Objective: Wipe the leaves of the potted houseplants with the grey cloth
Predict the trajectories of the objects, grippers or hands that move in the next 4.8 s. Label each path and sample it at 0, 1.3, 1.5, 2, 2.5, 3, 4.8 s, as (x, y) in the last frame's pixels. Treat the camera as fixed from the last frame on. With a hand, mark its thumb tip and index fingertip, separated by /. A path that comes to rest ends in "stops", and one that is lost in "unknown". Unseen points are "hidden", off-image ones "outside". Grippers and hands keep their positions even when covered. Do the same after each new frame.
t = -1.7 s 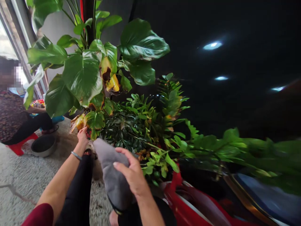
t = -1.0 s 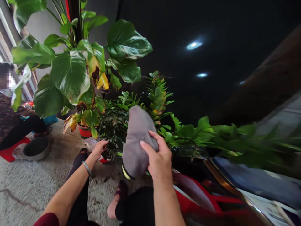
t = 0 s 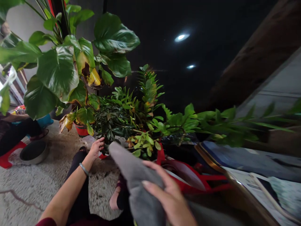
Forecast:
grey cloth mitt with yellow cuff: (140, 187) (137, 183) (125, 148) (126, 141) (128, 137) (124, 156) (101, 131)
left hand: (104, 144)/(104, 139) (114, 149)/(112, 146) (112, 150)/(111, 145) (104, 143)/(102, 140) (98, 142)/(100, 138) (93, 139)/(98, 138) unknown
right hand: (143, 181)/(143, 165) (141, 169)/(141, 157) (128, 147)/(131, 141) (128, 142)/(133, 133) (129, 138)/(136, 128) (124, 150)/(125, 136) (102, 132)/(104, 125)

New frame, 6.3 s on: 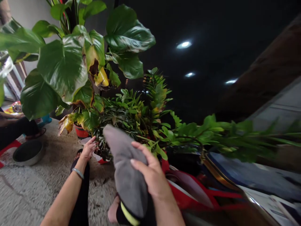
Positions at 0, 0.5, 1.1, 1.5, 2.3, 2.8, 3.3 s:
grey cloth mitt with yellow cuff: (127, 174) (125, 185) (123, 197) (119, 191) (137, 224) (135, 182) (158, 171)
left hand: (96, 144)/(96, 137) (103, 146)/(104, 142) (107, 148)/(104, 148) (108, 150)/(107, 148) (114, 157)/(113, 154) (113, 156)/(113, 152) (112, 156)/(111, 151)

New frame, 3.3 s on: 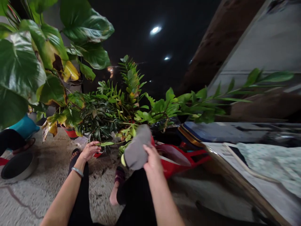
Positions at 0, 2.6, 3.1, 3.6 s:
grey cloth mitt with yellow cuff: (137, 149) (96, 177) (90, 167) (88, 158)
right hand: (142, 147)/(145, 143) (97, 168)/(92, 159) (91, 157)/(89, 147) (89, 153)/(87, 143)

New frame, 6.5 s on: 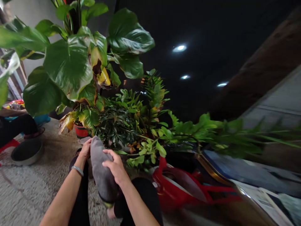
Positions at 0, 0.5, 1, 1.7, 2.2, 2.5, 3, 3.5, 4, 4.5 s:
grey cloth mitt with yellow cuff: (103, 171) (120, 171) (125, 146) (151, 174) (167, 159) outside (137, 196) (146, 190) (177, 177) (197, 204)
left hand: (96, 144)/(97, 137) (105, 148)/(106, 140) (109, 148)/(109, 143) (121, 154)/(120, 148) (123, 155)/(121, 151) (123, 156)/(123, 153) (123, 158)/(123, 153) (124, 161)/(124, 156) stops
right hand: (105, 161)/(104, 151) (123, 156)/(123, 147) (128, 143)/(133, 133) (162, 174)/(161, 164) (177, 162)/(177, 153) (178, 222)/(172, 196) (150, 194)/(151, 182) (152, 180)/(152, 173) (186, 176)/(186, 172) (209, 197)/(209, 189)

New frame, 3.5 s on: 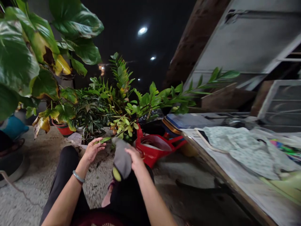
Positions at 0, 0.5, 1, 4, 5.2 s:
grey cloth mitt with yellow cuff: (122, 159) (140, 140) (154, 154) (94, 127) (66, 121)
left hand: (102, 143)/(102, 139) (102, 144)/(102, 140) (102, 144)/(102, 140) (65, 131)/(60, 126) unknown
right hand: (125, 150)/(125, 145) (145, 137)/(146, 134) (158, 145)/(160, 140) (93, 122)/(99, 112) (68, 118)/(68, 110)

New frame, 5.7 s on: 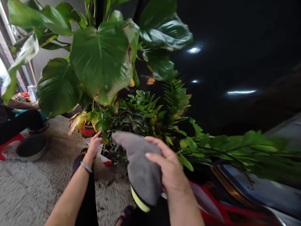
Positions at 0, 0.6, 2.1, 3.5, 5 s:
grey cloth mitt with yellow cuff: (141, 168) (142, 167) (128, 174) outside outside
left hand: (101, 139)/(102, 132) (98, 133)/(96, 130) (116, 146)/(116, 142) (134, 170)/(130, 162) (146, 165)/(146, 163)
right hand: (143, 152)/(142, 139) (151, 165)/(150, 152) (132, 163)/(132, 154) (180, 225)/(176, 202) outside

